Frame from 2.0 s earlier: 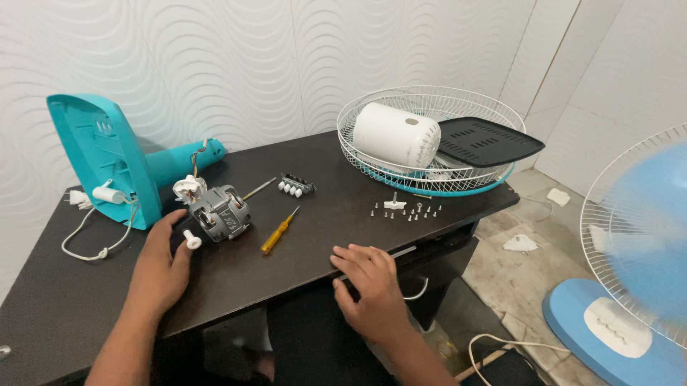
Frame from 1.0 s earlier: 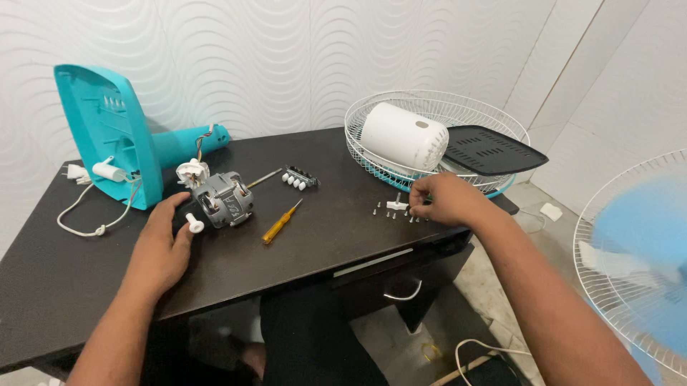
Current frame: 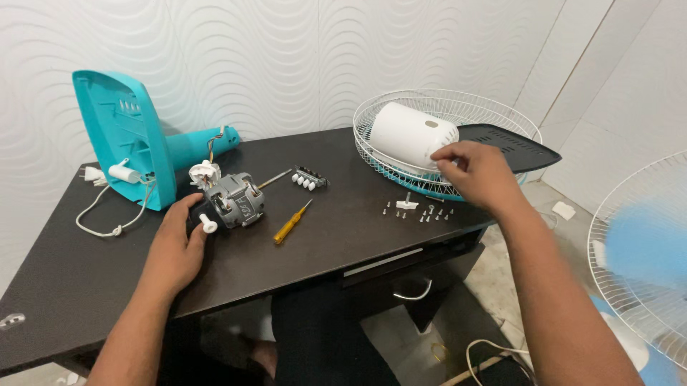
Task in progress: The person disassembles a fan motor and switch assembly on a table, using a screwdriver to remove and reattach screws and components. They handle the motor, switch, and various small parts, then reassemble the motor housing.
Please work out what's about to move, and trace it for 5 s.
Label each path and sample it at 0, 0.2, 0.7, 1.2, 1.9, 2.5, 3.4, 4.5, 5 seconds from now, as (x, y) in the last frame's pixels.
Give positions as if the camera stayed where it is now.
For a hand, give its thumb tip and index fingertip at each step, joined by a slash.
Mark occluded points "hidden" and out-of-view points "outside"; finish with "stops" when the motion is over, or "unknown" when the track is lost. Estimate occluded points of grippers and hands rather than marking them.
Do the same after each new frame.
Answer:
grey fan motor assembly: (233, 202) (233, 201) (237, 203) (219, 202) (214, 199) (214, 198) (231, 203) stops
yellow-handled screwdriver: (292, 223) (292, 223) (292, 223) (292, 223) (292, 223) (292, 223) (286, 230) (219, 222) (223, 226)
small metal screw: (433, 160) (445, 170) (367, 236) (205, 199) hidden hidden hidden hidden hidden
right hand: (440, 168)/(437, 162) (455, 173)/(451, 174) (370, 232)/(369, 234) (213, 203)/(210, 191) (211, 215)/(208, 205) (208, 214)/(207, 204) (269, 242)/(285, 223) (229, 232)/(231, 214) (229, 225)/(242, 221)

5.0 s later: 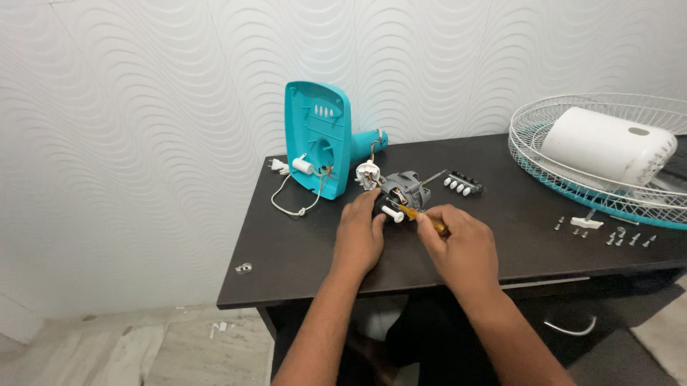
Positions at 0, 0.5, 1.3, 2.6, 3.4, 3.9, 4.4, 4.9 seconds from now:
grey fan motor assembly: (404, 194) (400, 191) (414, 204) (413, 209) stops
yellow-handled screwdriver: (414, 216) (417, 207) (437, 224) (432, 221) (426, 226) (426, 226) (433, 230) (434, 226)
left hand: (382, 216)/(376, 187) (391, 219)/(377, 192) (403, 230)/(391, 196) (405, 238)/(391, 197) (413, 244)/(392, 196) (407, 250)/(394, 197) stops
right hand: (421, 215)/(429, 213) (421, 215)/(424, 204) (439, 232)/(444, 218) (433, 222)/(439, 224) (429, 236)/(433, 225) (432, 239)/(432, 226) (437, 239)/(438, 233) (438, 224)/(433, 236)

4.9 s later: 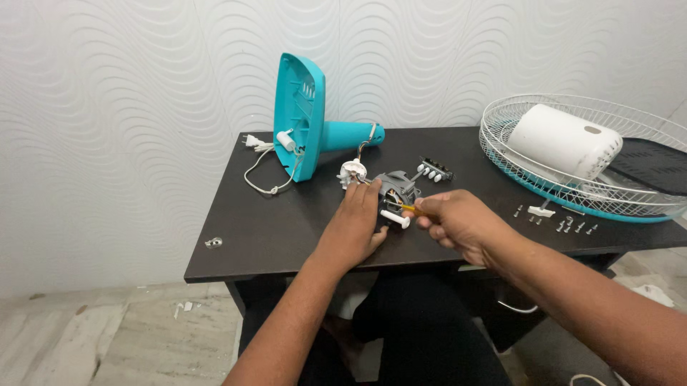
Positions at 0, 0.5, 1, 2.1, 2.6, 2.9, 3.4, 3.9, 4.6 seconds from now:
yellow-handled screwdriver: (411, 208) (405, 204) (415, 211) (412, 206) (410, 206) (423, 210) (418, 206) (423, 204) (431, 211)
right hand: (416, 205)/(410, 217) (422, 220)/(410, 201) (417, 220)/(417, 216) (417, 207)/(421, 195) (420, 208)/(422, 205) (422, 220)/(434, 210) (427, 203)/(434, 192) (428, 210)/(431, 200) (444, 200)/(442, 227)

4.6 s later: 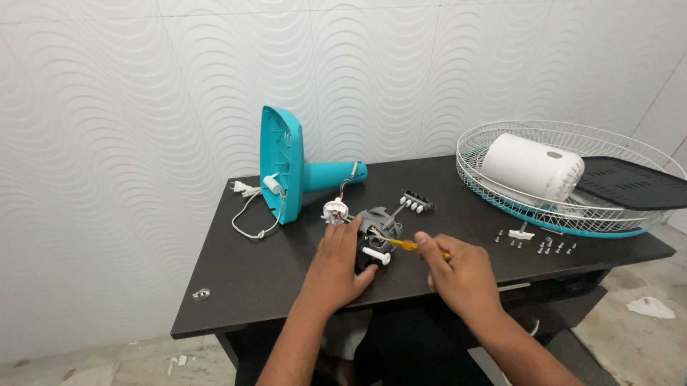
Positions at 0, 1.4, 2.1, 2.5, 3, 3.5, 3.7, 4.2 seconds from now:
yellow-handled screwdriver: (411, 246) (578, 290) (550, 223) (535, 221) (532, 221) stops
left hand: (374, 268)/(356, 217) (370, 255)/(361, 226) (354, 244)/(341, 212) stops
right hand: (421, 235)/(424, 261) (559, 282)/(558, 287) (546, 236)/(557, 234) (540, 238)/(546, 234) stops

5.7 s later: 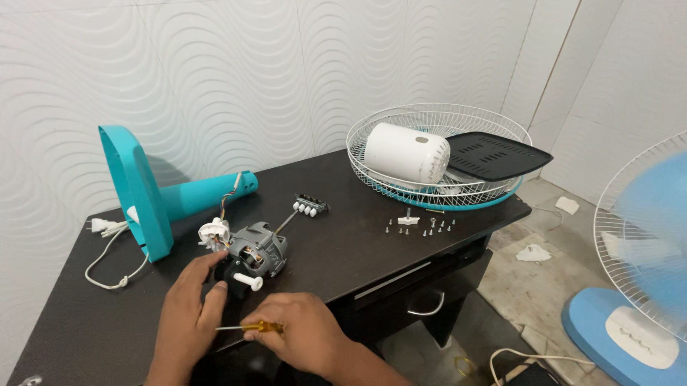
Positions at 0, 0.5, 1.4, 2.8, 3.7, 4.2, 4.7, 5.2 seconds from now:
yellow-handled screwdriver: (257, 327) (247, 302) (259, 297) (281, 276) (269, 281) (269, 282) (270, 288) (266, 283)
left hand: (220, 284)/(223, 252) (226, 283)/(222, 253) (237, 275)/(225, 259) (230, 278)/(224, 254) (222, 284)/(224, 257) (221, 284)/(220, 258) (227, 286)/(227, 265) (244, 304)/(227, 259)
right hand: (247, 339)/(247, 326) (238, 323)/(241, 312) (244, 314)/(248, 303) (265, 292)/(269, 283) (250, 293)/(257, 283) (247, 295)/(258, 281) (251, 299)/(254, 285) (252, 296)/(266, 290)

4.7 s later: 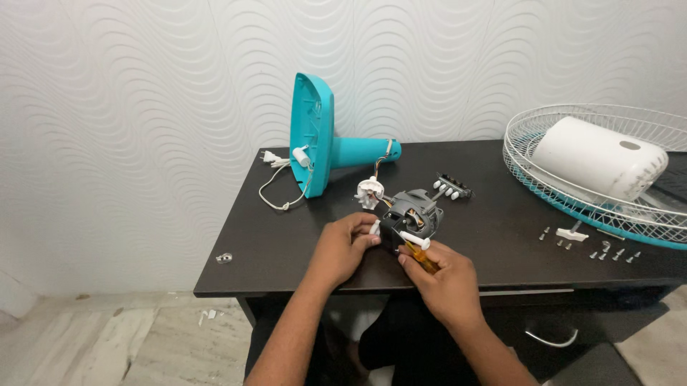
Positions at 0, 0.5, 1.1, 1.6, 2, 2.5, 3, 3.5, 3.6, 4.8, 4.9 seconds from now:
grey fan motor assembly: (412, 218) (412, 217) (416, 218) (411, 217) (411, 217) (418, 192) (411, 174) (411, 177) (413, 176) (424, 183) (426, 188)
yellow-handled screwdriver: (416, 253) (410, 247) (413, 250) (429, 260) (472, 272) (465, 272) (464, 272) (462, 272) (462, 273) (456, 273) (456, 272)
left hand: (372, 239)/(375, 221) (386, 259)/(380, 215) (385, 254)/(385, 215) (401, 255)/(381, 214) (401, 244)/(383, 217) (419, 186)/(389, 195) (406, 143)/(384, 174) (410, 147)/(387, 174) (412, 148)/(388, 175) (431, 161)/(398, 189) (436, 171)/(400, 194)
right hand: (399, 256)/(401, 245) (397, 254)/(406, 254) (397, 255)/(405, 256) (406, 269)/(416, 264) (445, 275)/(448, 274) (441, 275)/(442, 273) (442, 275)/(443, 274) (439, 275)/(441, 273) stops

